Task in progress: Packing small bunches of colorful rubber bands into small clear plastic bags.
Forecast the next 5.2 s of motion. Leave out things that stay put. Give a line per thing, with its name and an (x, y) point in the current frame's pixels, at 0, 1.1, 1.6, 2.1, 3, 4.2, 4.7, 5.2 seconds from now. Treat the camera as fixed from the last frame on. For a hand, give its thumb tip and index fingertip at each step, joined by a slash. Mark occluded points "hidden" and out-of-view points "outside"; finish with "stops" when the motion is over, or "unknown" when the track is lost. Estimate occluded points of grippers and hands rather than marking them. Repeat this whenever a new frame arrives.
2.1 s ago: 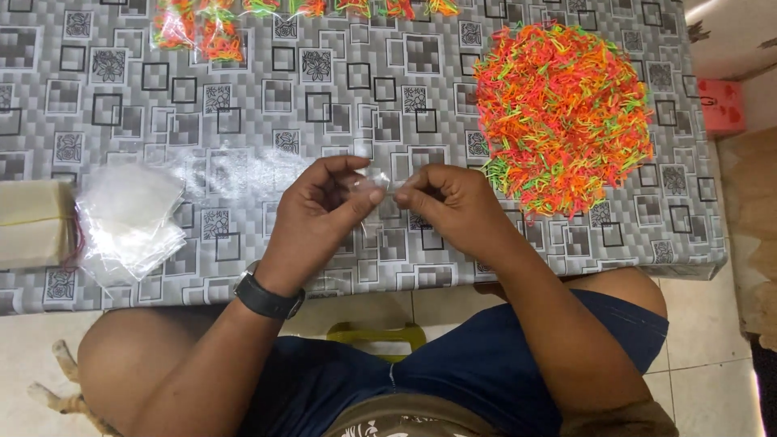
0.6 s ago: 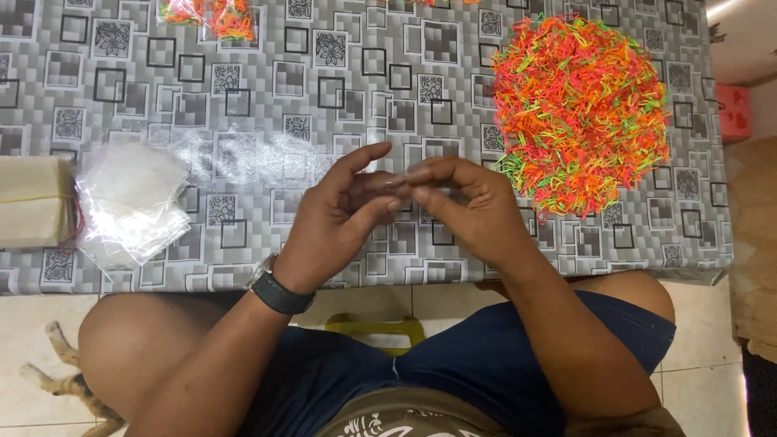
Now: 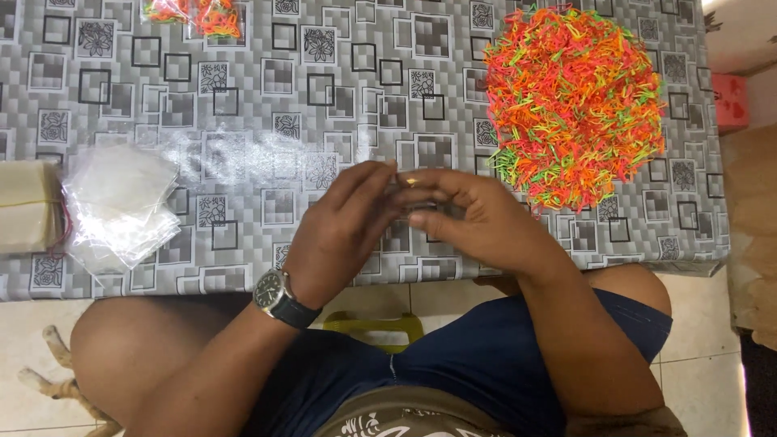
small clear plastic bag: (407, 186) (360, 167) (360, 173) (361, 177) (365, 181) (374, 178) (372, 178) (376, 187)
left hand: (395, 207)/(396, 163) (367, 184)/(347, 133) (368, 190)/(349, 138) (369, 192)/(351, 142) (377, 199)/(361, 148) (383, 199)/(370, 149) (382, 199)/(369, 151) (387, 205)/(373, 155)
right hand: (413, 222)/(395, 184) (576, 99)/(589, 85) (599, 102)/(599, 76) (582, 110)/(596, 82) (460, 106)/(474, 73) (528, 216)/(575, 92) (520, 146)/(543, 100) (528, 133)/(537, 122)

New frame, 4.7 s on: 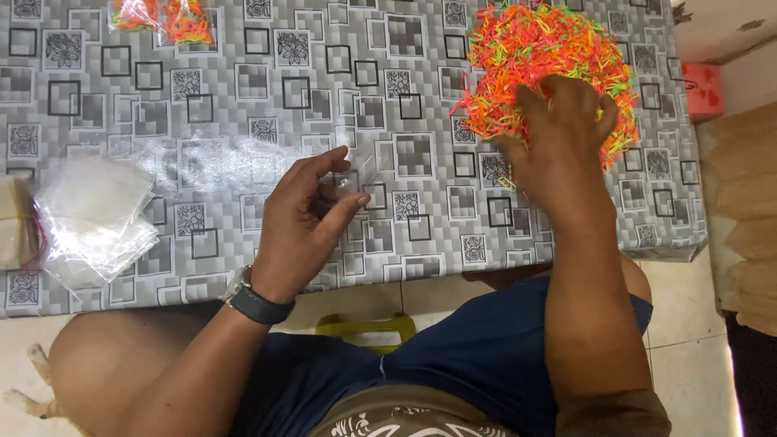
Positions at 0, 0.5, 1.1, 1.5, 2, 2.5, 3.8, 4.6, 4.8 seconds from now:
small clear plastic bag: (352, 178) (355, 187) (364, 192) (372, 195) (374, 196) (380, 193) (323, 168) (368, 194) (368, 196)
pinch of green and pink rubber bands: hidden hidden (531, 110) (413, 169) (397, 181) (386, 190) (322, 169) (368, 194) (368, 195)
left hand: (363, 199)/(347, 152) (367, 204)/(351, 155) (372, 208)/(355, 159) (383, 215)/(368, 167) (383, 215)/(368, 166) (391, 215)/(367, 154) (344, 185)/(298, 124) (385, 212)/(361, 151) (387, 215)/(363, 153)
right hand: (498, 142)/(518, 96) (506, 129)/(514, 118) (541, 109)/(533, 101) (422, 164)/(412, 157) (419, 170)/(405, 164) (413, 179)/(399, 162) (496, 131)/(509, 111) (416, 158)/(427, 142) (412, 163)/(418, 146)

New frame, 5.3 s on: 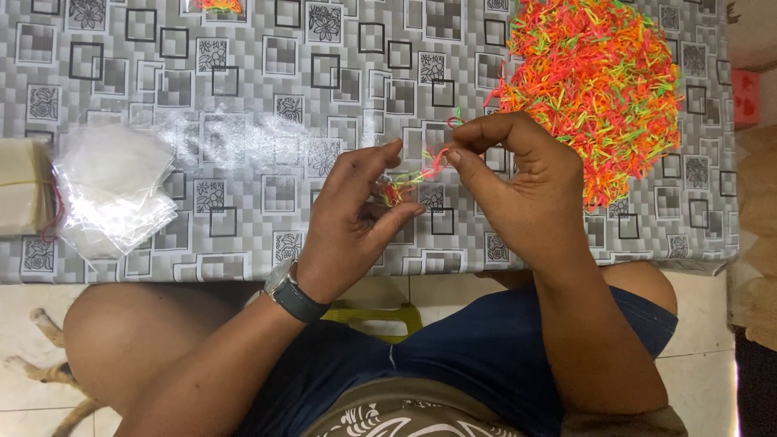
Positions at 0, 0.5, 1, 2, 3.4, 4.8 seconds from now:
small clear plastic bag: (401, 188) (405, 190) (401, 188) (384, 170) (401, 182) (391, 170)
pinch of red rubber bands: (437, 160) (422, 175) hidden hidden hidden hidden
pinch of multicolored rubber bands: hidden hidden hidden (575, 103) (431, 166) hidden
left hand: (417, 207)/(398, 143) (420, 214)/(403, 149) (417, 211)/(396, 144) (397, 194)/(368, 129) (413, 206)/(380, 132) (400, 194)/(369, 125)
right hand: (452, 151)/(458, 137) (444, 152)/(453, 136) (475, 126)/(469, 117) (571, 105)/(574, 100) (442, 150)/(442, 149) (597, 100)/(599, 91)

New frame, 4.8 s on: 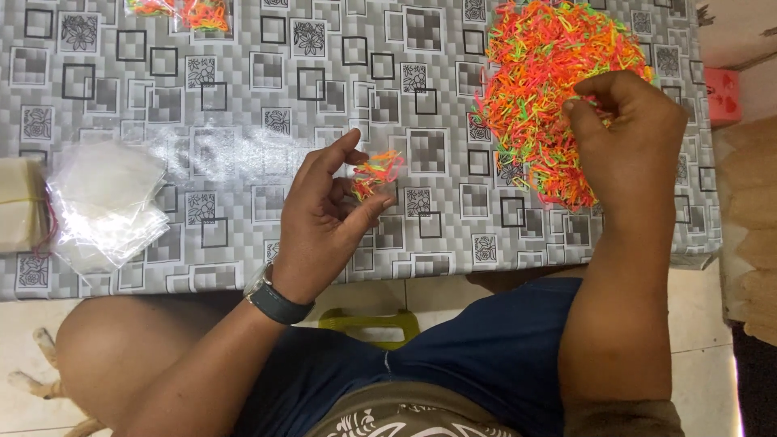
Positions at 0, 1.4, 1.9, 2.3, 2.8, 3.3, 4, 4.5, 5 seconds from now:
small clear plastic bag: (376, 175) (396, 189) (395, 188) (384, 182) (384, 182) (398, 193) (399, 194) (401, 196) (405, 199)
pinch of orange-red rubber bands: (571, 103) (426, 161) (411, 163) (408, 157) (408, 159) hidden hidden hidden hidden
pinch of yellow-green rubber bands: hidden hidden hidden hidden (533, 120) (425, 163) (429, 171) (422, 172) (419, 173)
left hand: (386, 198)/(354, 133) (402, 215)/(380, 152) (403, 213)/(378, 148) (395, 206)/(365, 141) (396, 206)/(368, 142) (404, 218)/(384, 156) (406, 216)/(385, 157) (413, 223)/(388, 156) (412, 228)/(396, 159)
right hand: (573, 102)/(575, 93) (430, 168)/(428, 157) (439, 163)/(413, 148) (514, 159)/(527, 143) (543, 125)/(544, 116) (430, 170)/(425, 165) (435, 168)/(438, 158) (429, 167)/(430, 155) (436, 175)/(422, 158)

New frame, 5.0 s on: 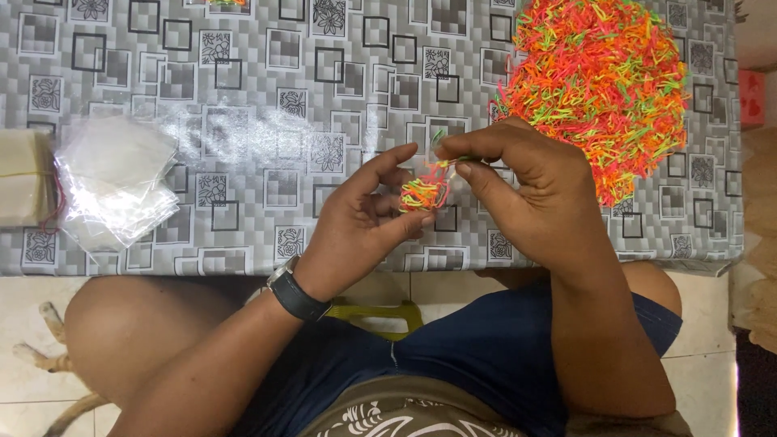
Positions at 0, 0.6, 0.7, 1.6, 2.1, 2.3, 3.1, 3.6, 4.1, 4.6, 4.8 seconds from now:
small clear plastic bag: (424, 191) (424, 189) (420, 186) (392, 172) (391, 171) (403, 182) (411, 185) (409, 189) (418, 200) (398, 183) (400, 193)
green rubber band: (438, 138) (438, 138) (438, 138) (463, 131) (470, 125) (447, 140) (428, 165) (435, 159) hidden hidden hidden
left hand: (429, 221)/(416, 148) (429, 216)/(425, 161) (424, 210)/(419, 162) (404, 181)/(397, 159) (406, 181)/(396, 164) (410, 190)/(406, 175) (415, 200)/(415, 180) (415, 198)/(416, 188) (426, 215)/(431, 194) (405, 189)/(404, 165) (407, 192)/(409, 184)
right hand: (460, 167)/(447, 148) (475, 156)/(467, 130) (488, 139)/(480, 119) (478, 132)/(465, 127) (484, 130)/(476, 119) (463, 143)/(469, 119) (445, 160)/(450, 141) (452, 157)/(456, 137) (432, 182)/(424, 150) (446, 167)/(439, 143) (419, 191)/(420, 164)

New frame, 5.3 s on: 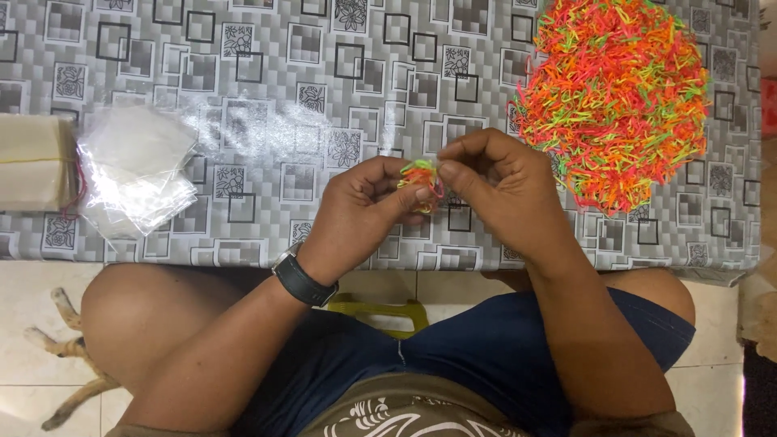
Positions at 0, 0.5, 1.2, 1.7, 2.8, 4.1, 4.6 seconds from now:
small clear plastic bag: (421, 185) (418, 172) (353, 86) outside outside stops
left hand: (427, 191)/(426, 179) (422, 185)/(414, 158) (355, 100)/(342, 86) outside (321, 54)/(299, 6) (173, 176)/(164, 129) (156, 140)/(159, 128)
right hand: (444, 168)/(443, 158) (449, 156)/(443, 152) (429, 150)/(425, 157) (431, 156)/(430, 160) (426, 158)/(427, 161) (583, 114)/(591, 98) outside

